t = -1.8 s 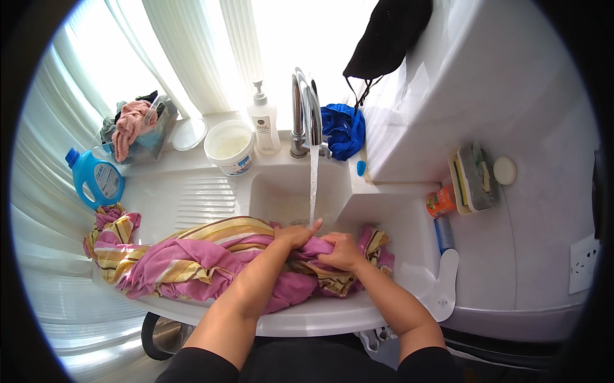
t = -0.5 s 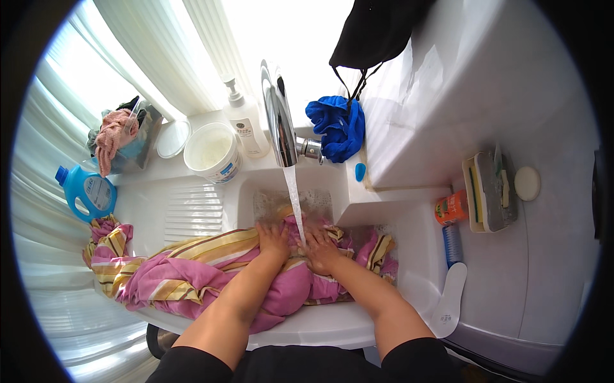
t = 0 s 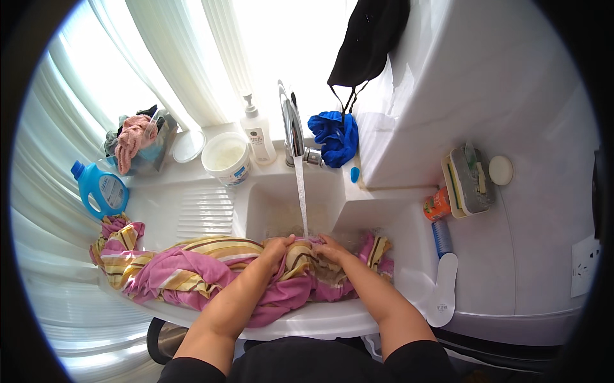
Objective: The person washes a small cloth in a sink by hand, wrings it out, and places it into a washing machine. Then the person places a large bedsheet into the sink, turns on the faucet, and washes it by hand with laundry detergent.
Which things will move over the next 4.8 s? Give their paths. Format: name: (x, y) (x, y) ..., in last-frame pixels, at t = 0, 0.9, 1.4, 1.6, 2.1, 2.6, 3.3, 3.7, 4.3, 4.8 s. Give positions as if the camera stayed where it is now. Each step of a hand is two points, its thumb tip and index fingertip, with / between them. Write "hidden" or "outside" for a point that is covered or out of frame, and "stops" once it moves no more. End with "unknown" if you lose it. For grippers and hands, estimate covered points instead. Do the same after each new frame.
left hand: (292, 235)/(301, 246) (275, 232)/(297, 235) (303, 240)/(295, 232) (294, 254)/(286, 237) (281, 233)/(279, 231) (294, 259)/(298, 249) (297, 262)/(286, 219) (304, 271)/(296, 243) (273, 256)/(285, 245) (255, 265)/(274, 229)
right hand: (309, 250)/(314, 235) (281, 253)/(298, 232) (308, 232)/(321, 233) (321, 246)/(335, 229) (295, 248)/(295, 233) (321, 263)/(314, 222) (318, 267)/(308, 242) (305, 273)/(304, 242) (318, 268)/(319, 242) (254, 288)/(269, 253)

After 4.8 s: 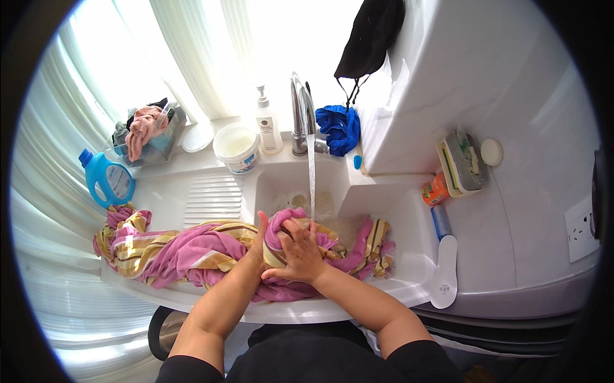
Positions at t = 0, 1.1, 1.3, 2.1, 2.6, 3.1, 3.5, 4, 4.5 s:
pink and yellow striped bedsheet: (235, 252) (244, 259) (234, 258) (241, 261) (234, 262) (241, 265) (237, 266) (239, 265) (244, 260)
left hand: (265, 246)/(283, 212) (332, 286)/(325, 268) (294, 271)/(279, 258) (298, 244)/(289, 223) (297, 250)/(285, 242) (313, 241)/(288, 227) (294, 212)/(294, 223) (311, 225)/(319, 222) (292, 221)/(291, 231)
right hand: (264, 267)/(280, 233) (323, 254)/(333, 240) (315, 253)/(319, 243) (304, 242)/(311, 221) (303, 233)/(306, 225) (318, 250)/(327, 229) (310, 238)/(313, 226) (306, 236)/(317, 224) (361, 206)/(362, 219)

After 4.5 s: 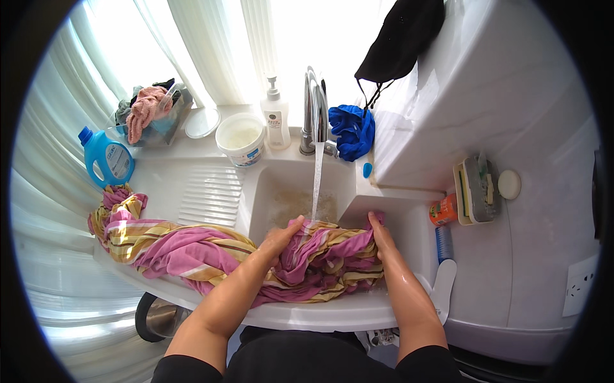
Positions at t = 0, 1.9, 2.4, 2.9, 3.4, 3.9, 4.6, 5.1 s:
left hand: (288, 222)/(287, 232) (297, 214)/(296, 200) (300, 245)/(298, 234) (295, 216)/(279, 213) (316, 250)/(304, 250) (305, 232)/(296, 240) (307, 243)/(300, 234) (317, 247)/(312, 249)
right hand: (362, 214)/(361, 226) (303, 220)/(304, 197) (305, 243)/(309, 236) (309, 255)/(319, 237) (304, 280)/(314, 254) (303, 258)/(308, 245) (319, 281)/(321, 250) (312, 262)/(316, 260)

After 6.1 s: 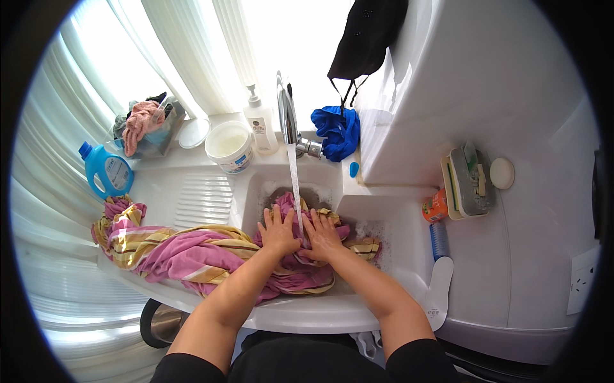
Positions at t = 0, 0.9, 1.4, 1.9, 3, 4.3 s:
left hand: (300, 242)/(289, 210) (290, 271)/(279, 254) (266, 254)/(263, 260) (309, 256)/(296, 231) (323, 287)/(307, 263) (326, 275)/(308, 264)
right hand: (303, 250)/(304, 214) (322, 259)/(330, 251) (375, 219)/(373, 225) (300, 247)/(305, 221) (319, 299)/(319, 259) (319, 300)/(318, 263)

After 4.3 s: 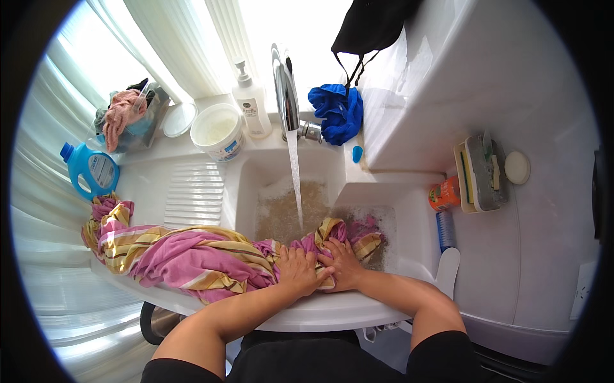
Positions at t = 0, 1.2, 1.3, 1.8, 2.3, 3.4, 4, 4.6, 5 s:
pink and yellow striped bedsheet: (232, 260) (220, 256) (219, 257) (228, 261) (223, 256) (235, 267) (222, 256) stops
left hand: (328, 267)/(309, 255) (231, 209)/(247, 204) (229, 200)/(246, 196) (287, 220)/(281, 213) (287, 220)/(271, 210) (311, 223)/(305, 233) (319, 251)/(306, 246) (306, 246)/(291, 222) (299, 253)/(306, 234)
right hand: (321, 292)/(318, 253) (322, 229)/(332, 230) (318, 210)/(324, 212) (295, 241)/(303, 213) (305, 220)/(308, 206) (317, 257)/(321, 249) (316, 154)/(324, 143) (310, 157)/(319, 134) (306, 217)/(314, 188)

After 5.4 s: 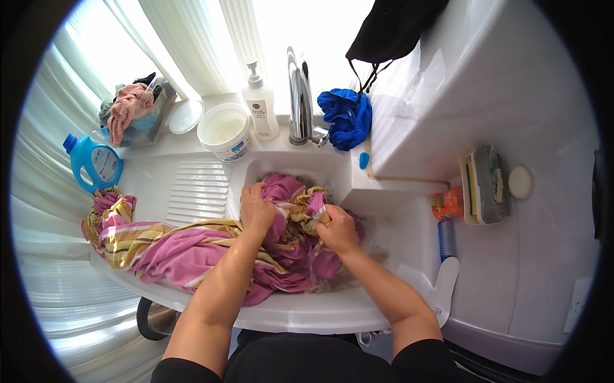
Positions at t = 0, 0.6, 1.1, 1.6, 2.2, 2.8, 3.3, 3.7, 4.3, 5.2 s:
pink and yellow striped bedsheet: (225, 250) (222, 260) (227, 256) (232, 263) (228, 246) (228, 256) (227, 257) (229, 263) (222, 250) (237, 244)
left hand: (271, 200)/(264, 183) (300, 215)/(297, 206) (295, 252)/(290, 236) (317, 232)/(308, 231) (263, 190)/(261, 193) (299, 203)/(294, 200) (314, 258)/(301, 233) (311, 228)/(300, 228) (265, 264)/(260, 233) (232, 238)/(223, 239)
right hand: (318, 224)/(319, 210) (308, 219)/(312, 208) (326, 262)/(320, 226) (315, 257)/(319, 243) (309, 213)/(310, 182) (306, 213)/(312, 193) (318, 272)/(322, 234) (314, 252)/(320, 245) (350, 249)/(361, 246) (396, 241)/(397, 246)

